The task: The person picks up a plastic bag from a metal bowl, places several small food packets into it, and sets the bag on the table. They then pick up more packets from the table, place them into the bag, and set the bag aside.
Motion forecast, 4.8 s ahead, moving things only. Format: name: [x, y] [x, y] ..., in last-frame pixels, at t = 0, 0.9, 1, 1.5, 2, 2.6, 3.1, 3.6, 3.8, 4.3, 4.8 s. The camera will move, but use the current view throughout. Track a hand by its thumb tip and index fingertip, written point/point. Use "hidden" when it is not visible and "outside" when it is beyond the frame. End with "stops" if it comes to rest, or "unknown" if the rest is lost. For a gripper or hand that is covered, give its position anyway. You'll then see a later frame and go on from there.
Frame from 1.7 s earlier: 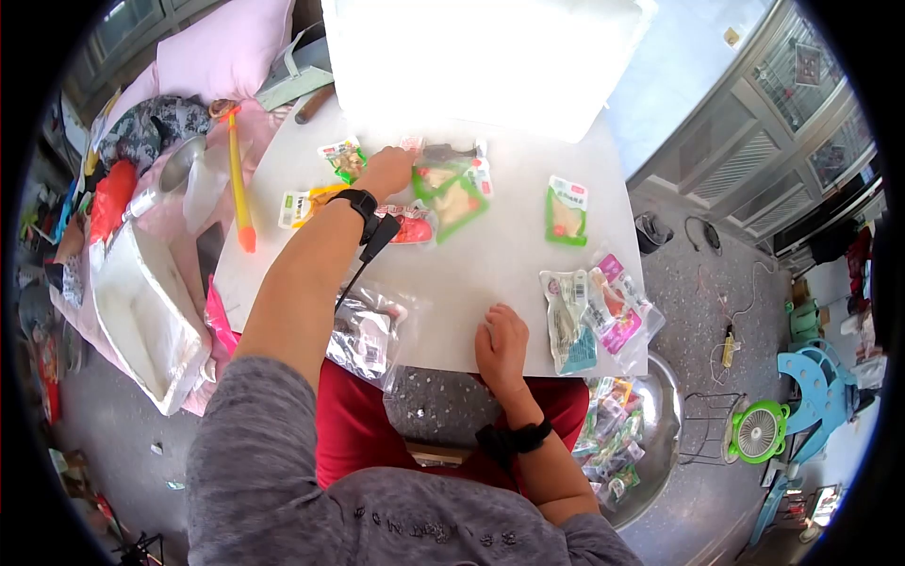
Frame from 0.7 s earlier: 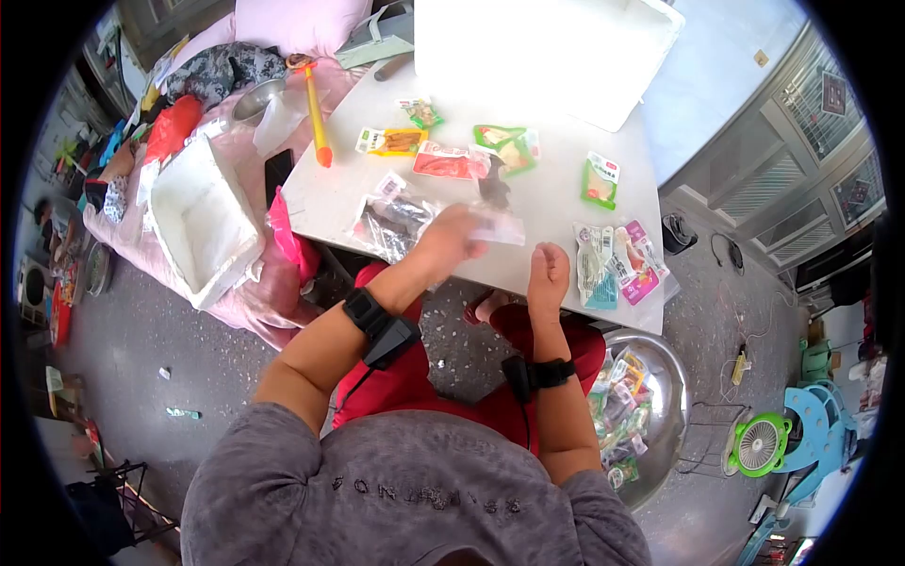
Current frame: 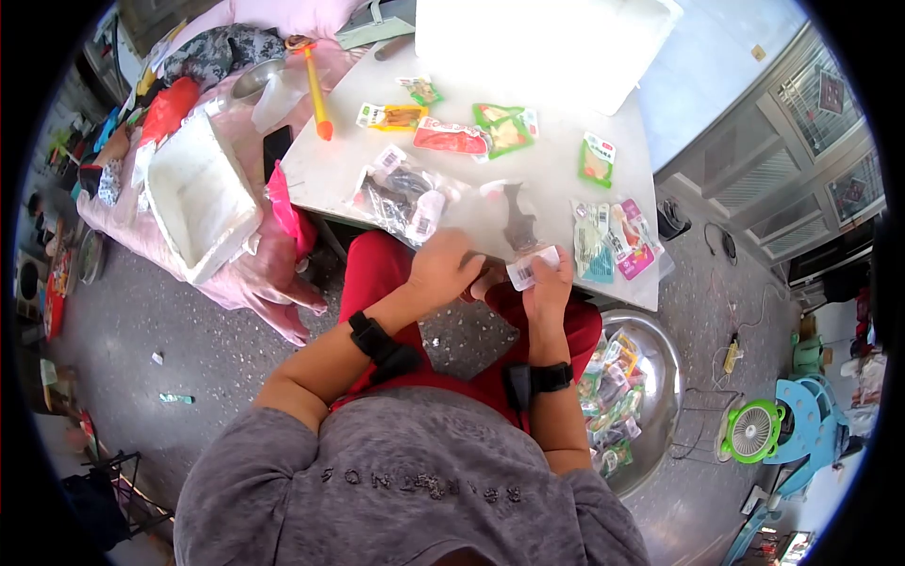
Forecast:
clear packet of dark snack: [518, 226] [483, 257] [479, 253] [443, 228] [426, 197] [430, 195] [429, 194] hidden hidden hidden hidden
clear plastic bag of dark snacks: [404, 195] [405, 194] [407, 197] [405, 193] [414, 194] [416, 195] [420, 196] [442, 225] [455, 244] [464, 282] [573, 325]
left hand: [477, 257]/[471, 244] [436, 234]/[432, 228] [442, 243]/[438, 235] [440, 237]/[438, 231] [445, 250]/[445, 243] [449, 256]/[454, 236] [431, 258]/[446, 236] [423, 173]/[440, 174] [441, 194]/[459, 195] [453, 237]/[463, 239] [455, 256]/[457, 262]
right hand: [536, 257]/[551, 241] [510, 267]/[515, 243] [501, 261]/[508, 237] [467, 228]/[464, 212] [453, 219]/[450, 211] [460, 221]/[459, 219] [502, 224]/[502, 222] [513, 223]/[526, 189] [515, 232]/[511, 229] [499, 289]/[505, 284] [597, 334]/[597, 337]

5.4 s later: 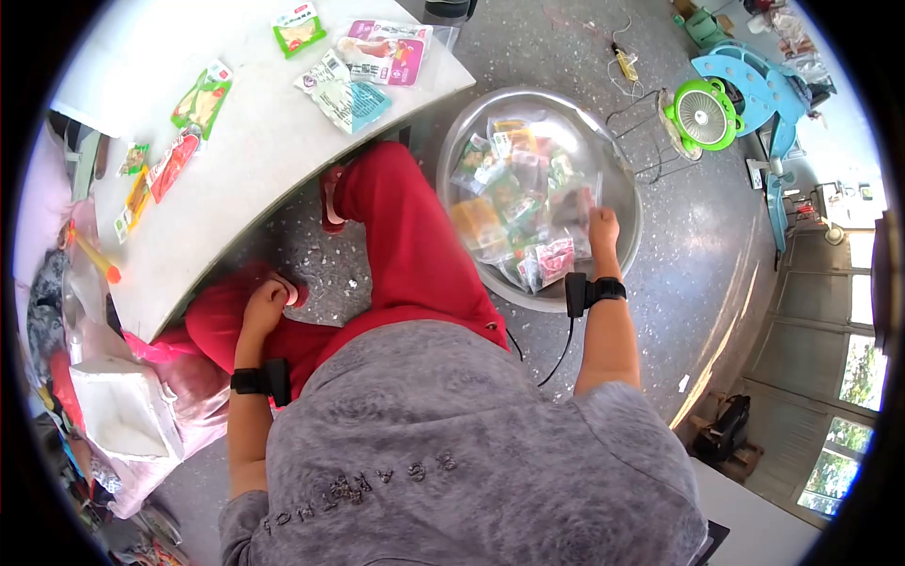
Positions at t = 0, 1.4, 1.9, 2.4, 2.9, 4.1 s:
left hand: [283, 292]/[282, 291] [282, 303]/[281, 303] [267, 303]/[266, 300] [133, 390]/[125, 390] [145, 411]/[147, 411] [182, 325]/[183, 329]
right hand: [591, 209]/[594, 214] [516, 176]/[515, 172] [381, 180]/[380, 162] [386, 177]/[386, 162] [382, 176]/[383, 161] [272, 240]/[267, 231]

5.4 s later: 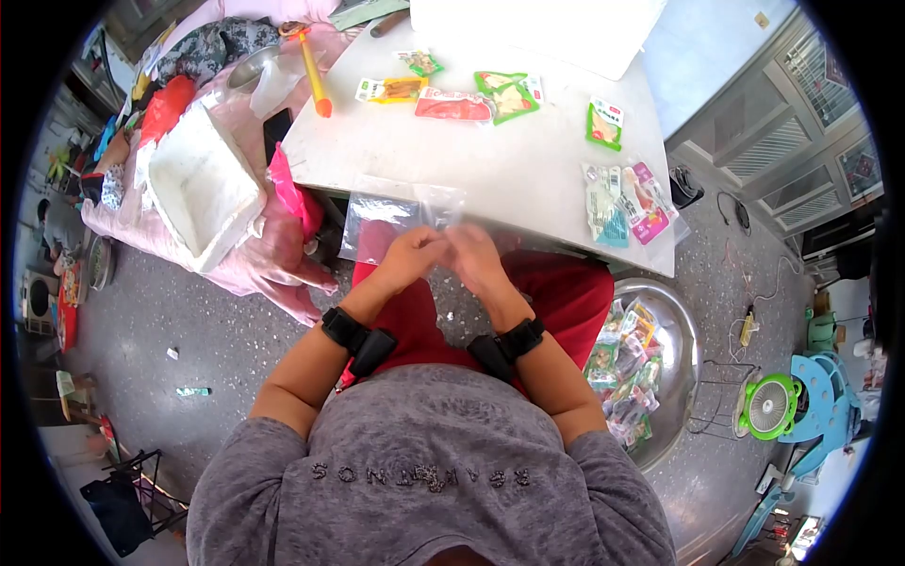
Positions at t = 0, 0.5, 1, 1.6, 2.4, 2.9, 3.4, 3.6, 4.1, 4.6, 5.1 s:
clear zip plastic bag: [400, 219] [397, 225] [394, 222] [400, 230] [408, 242] [392, 218] [397, 213] [389, 177] [384, 136] stops
red snack packet: [454, 106] [454, 106] [454, 106] [454, 106] [454, 106] [454, 106] [454, 106] [454, 106] [454, 106] [454, 106] [433, 102]
right hand: [453, 227]/[446, 231] [452, 228]/[445, 231] [451, 234]/[442, 234] [446, 238]/[440, 241] [450, 234]/[443, 239] [438, 237]/[433, 245] [449, 224]/[444, 227] [442, 202]/[436, 206] [528, 167]/[526, 166] [509, 114]/[516, 111] [465, 105]/[478, 114]

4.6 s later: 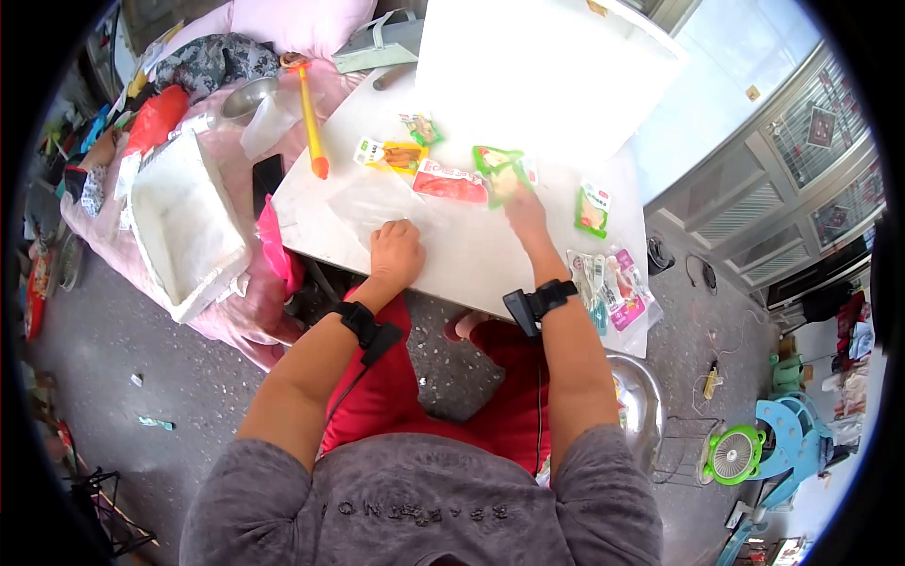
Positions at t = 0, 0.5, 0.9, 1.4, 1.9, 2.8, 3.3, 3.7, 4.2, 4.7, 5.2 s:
clear zip plastic bag: [382, 211] [380, 210] [381, 209] [380, 209] [381, 211] [380, 211] [382, 211] [391, 223] [407, 235] [417, 243] [425, 245]
green snack packet: [503, 180] [502, 180] [508, 179] [504, 203] [502, 217] [478, 227] [489, 248] [478, 279] [463, 283] [453, 277] [431, 241]
red snack packet: [451, 184] [432, 177] stops
left hand: [415, 244]/[412, 237] [416, 246]/[414, 237] [417, 246]/[414, 237] [415, 245]/[413, 235] [415, 247]/[413, 237] [415, 247]/[412, 240] [415, 245]/[411, 242] [427, 252]/[424, 252] [440, 265]/[436, 265] [449, 273]/[445, 271] [454, 277]/[450, 274]
right hand: [507, 200]/[513, 197] [464, 186]/[475, 195] [467, 184]/[477, 188] [478, 242]/[488, 235] [492, 242]/[515, 227] [476, 253]/[499, 228] [504, 265]/[513, 244] [496, 291]/[498, 266] [480, 287]/[477, 267] [482, 298]/[482, 286] [474, 274]/[476, 263]

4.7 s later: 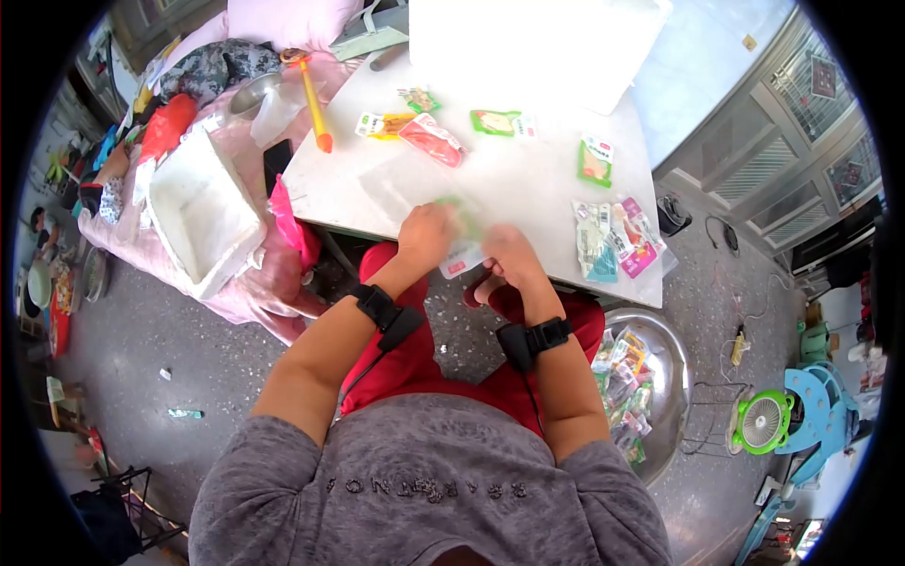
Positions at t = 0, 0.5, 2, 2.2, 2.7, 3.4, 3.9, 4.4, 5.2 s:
green snack packet: [457, 231] [431, 197] [416, 182] stops
green snack packet: [594, 161] [594, 161] [594, 159] [594, 157] [585, 175] [518, 178] [523, 213] [514, 221] [502, 246]
right hand: [484, 247]/[484, 236] [473, 223]/[476, 213] [598, 171]/[614, 171] [594, 165]/[608, 170] [557, 180]/[558, 175] [497, 193]/[508, 184] [517, 234]/[525, 221] [521, 240]/[528, 224] [518, 250]/[522, 235]

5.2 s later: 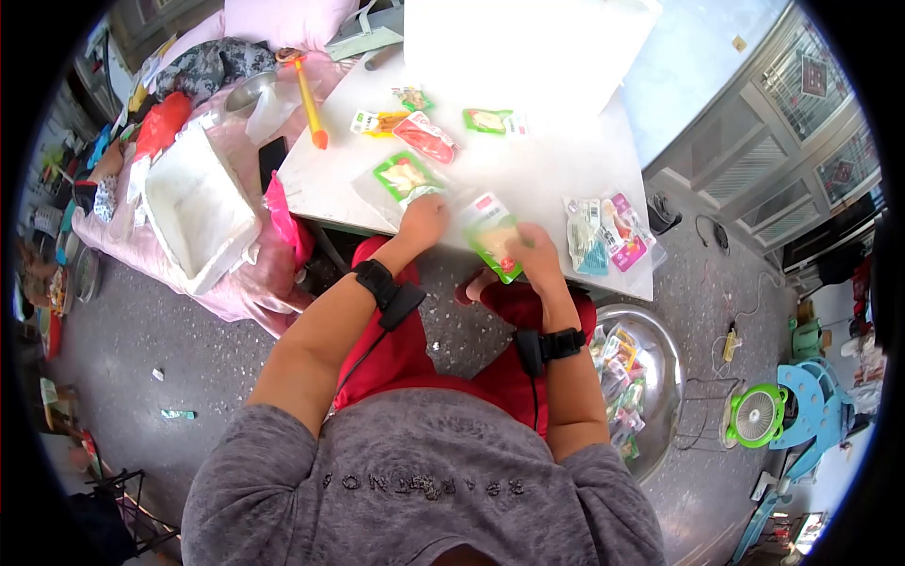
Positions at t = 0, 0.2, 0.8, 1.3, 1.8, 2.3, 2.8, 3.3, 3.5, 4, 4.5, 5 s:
clear zip plastic bag: [406, 187] [412, 190] [427, 200] [421, 196] [426, 192] [426, 192] [426, 192] [426, 192] [426, 192] [426, 192] [416, 198] [417, 199]
green snack packet: [495, 238] [480, 243] [446, 215] [414, 198] stops
green snack packet: [493, 122] [493, 122] [493, 122] [493, 122] [493, 122] [504, 134] [514, 173] [517, 184] [520, 194] [539, 248] [507, 262] [504, 248]
left hand: [442, 209]/[441, 211] [452, 213]/[447, 215] [470, 223]/[465, 222] [466, 219]/[464, 215] [478, 149]/[482, 133] [499, 150]/[492, 133] [519, 173]/[507, 141] [523, 206]/[516, 186] [522, 216]/[518, 203] [509, 257]/[521, 247] [452, 256]/[460, 222] [440, 233]/[437, 233]
right hand: [510, 243]/[514, 229] [498, 242]/[501, 231] [479, 227]/[478, 220] [470, 211]/[462, 209] [499, 218]/[502, 208] [499, 218]/[503, 209] [508, 217]/[513, 205] [523, 219]/[530, 206] [546, 223]/[556, 215] [583, 226]/[544, 217] [542, 265]/[530, 246] [532, 258]/[530, 243]

